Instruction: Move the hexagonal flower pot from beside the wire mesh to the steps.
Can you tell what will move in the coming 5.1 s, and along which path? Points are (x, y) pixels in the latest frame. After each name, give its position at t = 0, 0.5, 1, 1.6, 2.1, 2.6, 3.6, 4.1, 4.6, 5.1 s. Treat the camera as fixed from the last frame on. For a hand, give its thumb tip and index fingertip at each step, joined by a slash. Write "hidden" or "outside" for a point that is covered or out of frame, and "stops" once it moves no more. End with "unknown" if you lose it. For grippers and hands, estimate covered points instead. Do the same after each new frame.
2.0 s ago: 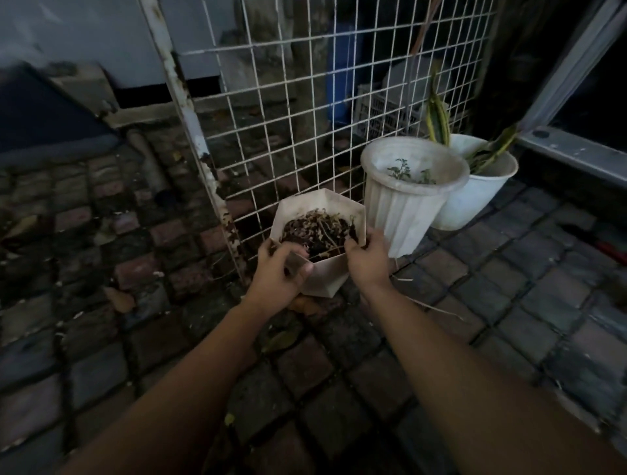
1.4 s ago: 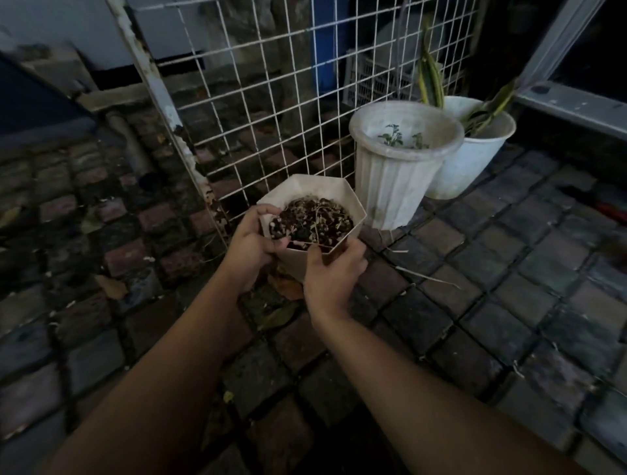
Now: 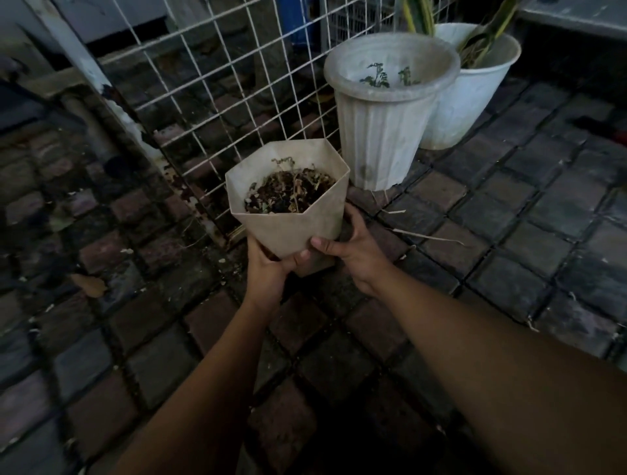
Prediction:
beige hexagonal flower pot: (290, 208) (278, 154) hidden hidden hidden hidden hidden hidden hidden hidden
left hand: (314, 254)/(272, 220) (305, 216)/(250, 181) unknown
right hand: (308, 243)/(331, 204) (309, 211)/(339, 165) unknown

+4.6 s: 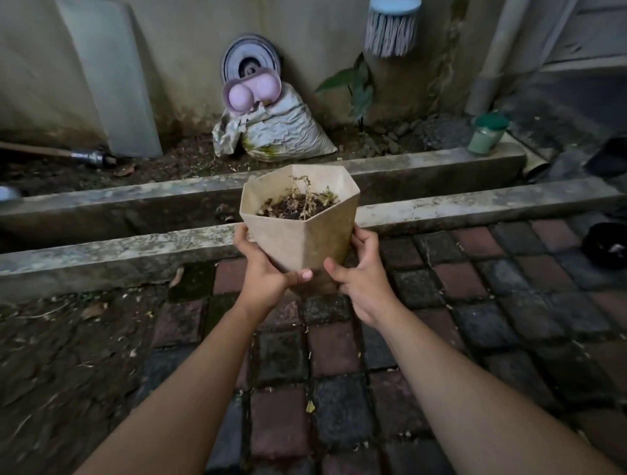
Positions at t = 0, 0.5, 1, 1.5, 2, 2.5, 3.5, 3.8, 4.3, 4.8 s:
beige hexagonal flower pot: (301, 225) (297, 246) (298, 240) (300, 238) (303, 236) (305, 235) (305, 234) (306, 234) (312, 171) (312, 171)
left hand: (311, 273)/(258, 226) (301, 289)/(258, 258) (299, 282)/(261, 251) (275, 235)/(263, 214) (281, 237)/(269, 224) (297, 229)/(277, 225) (297, 246)/(281, 237) (296, 247)/(280, 237) (317, 100)/(303, 57) unknown
right hand: (322, 261)/(348, 228) (314, 259)/(330, 254) (318, 242)/(330, 245) (327, 233)/(328, 228) (325, 234)/(344, 208) (333, 228)/(333, 214) (325, 240)/(324, 248) (326, 242)/(326, 249) (372, 163)/(343, 135) unknown

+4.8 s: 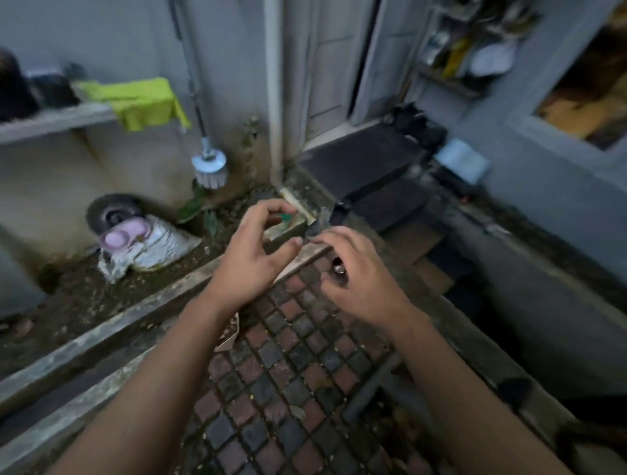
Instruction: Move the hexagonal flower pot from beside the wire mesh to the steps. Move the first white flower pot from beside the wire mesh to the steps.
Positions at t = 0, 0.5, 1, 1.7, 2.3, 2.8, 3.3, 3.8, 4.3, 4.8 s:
left hand: (296, 240)/(293, 213) outside outside outside unknown
right hand: (325, 277)/(316, 241) outside outside unknown

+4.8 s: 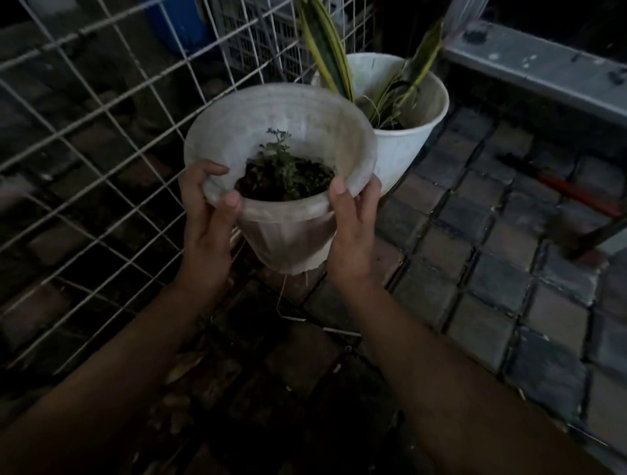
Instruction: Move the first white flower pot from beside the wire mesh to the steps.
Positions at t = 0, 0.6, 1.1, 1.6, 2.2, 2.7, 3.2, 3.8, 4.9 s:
ribbed white round flower pot: (282, 176) (281, 178) (281, 174) (282, 173) (280, 117) hidden hidden hidden hidden
left hand: (234, 188)/(225, 169) (204, 176)/(184, 151) (298, 255)/(223, 200) (303, 267)/(237, 213) (312, 223)/(236, 171) unknown
right hand: (331, 184)/(343, 167) (321, 218)/(344, 179) (308, 244)/(332, 194) (304, 243)/(334, 202) (319, 191)/(356, 141) unknown

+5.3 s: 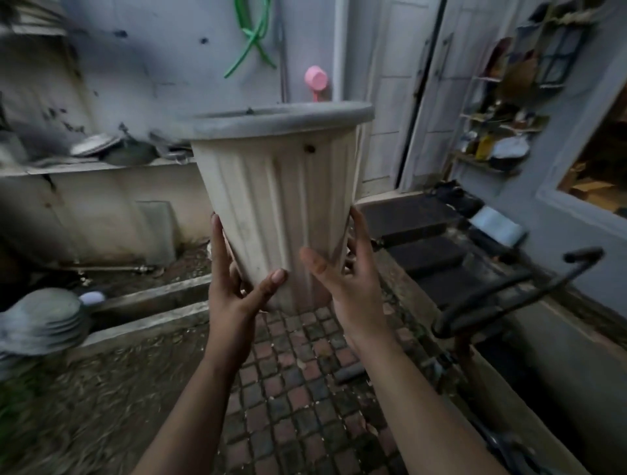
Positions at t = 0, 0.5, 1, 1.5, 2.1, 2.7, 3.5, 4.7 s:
ribbed white round flower pot: (282, 203) (305, 159) (334, 178) (330, 241) (335, 263) (339, 269) stops
left hand: (287, 268)/(215, 211) (305, 188)/(270, 161) (332, 195)/(314, 177) (327, 256)/(315, 240) (330, 274)/(324, 260) (331, 283)/(326, 271) (322, 270)/(322, 264) (336, 270)/(335, 268)
right hand: (304, 253)/(349, 200) (314, 179)/(342, 162) (336, 194)/(350, 185) (329, 254)/(341, 247) (333, 272)/(345, 267) (334, 281)/(346, 276) (346, 283)/(351, 278) (340, 271)/(340, 273)

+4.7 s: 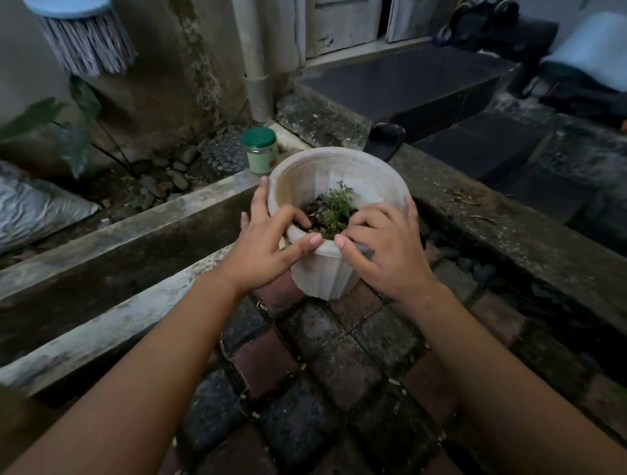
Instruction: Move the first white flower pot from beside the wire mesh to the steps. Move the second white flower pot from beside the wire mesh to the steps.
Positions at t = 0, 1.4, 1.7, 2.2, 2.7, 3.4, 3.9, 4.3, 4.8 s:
ribbed white round flower pot: (335, 221) (359, 178) (359, 178) hidden hidden hidden hidden hidden hidden
left hand: (321, 236)/(310, 225) (386, 4)/outside unknown
right hand: (339, 236)/(339, 243) outside unknown

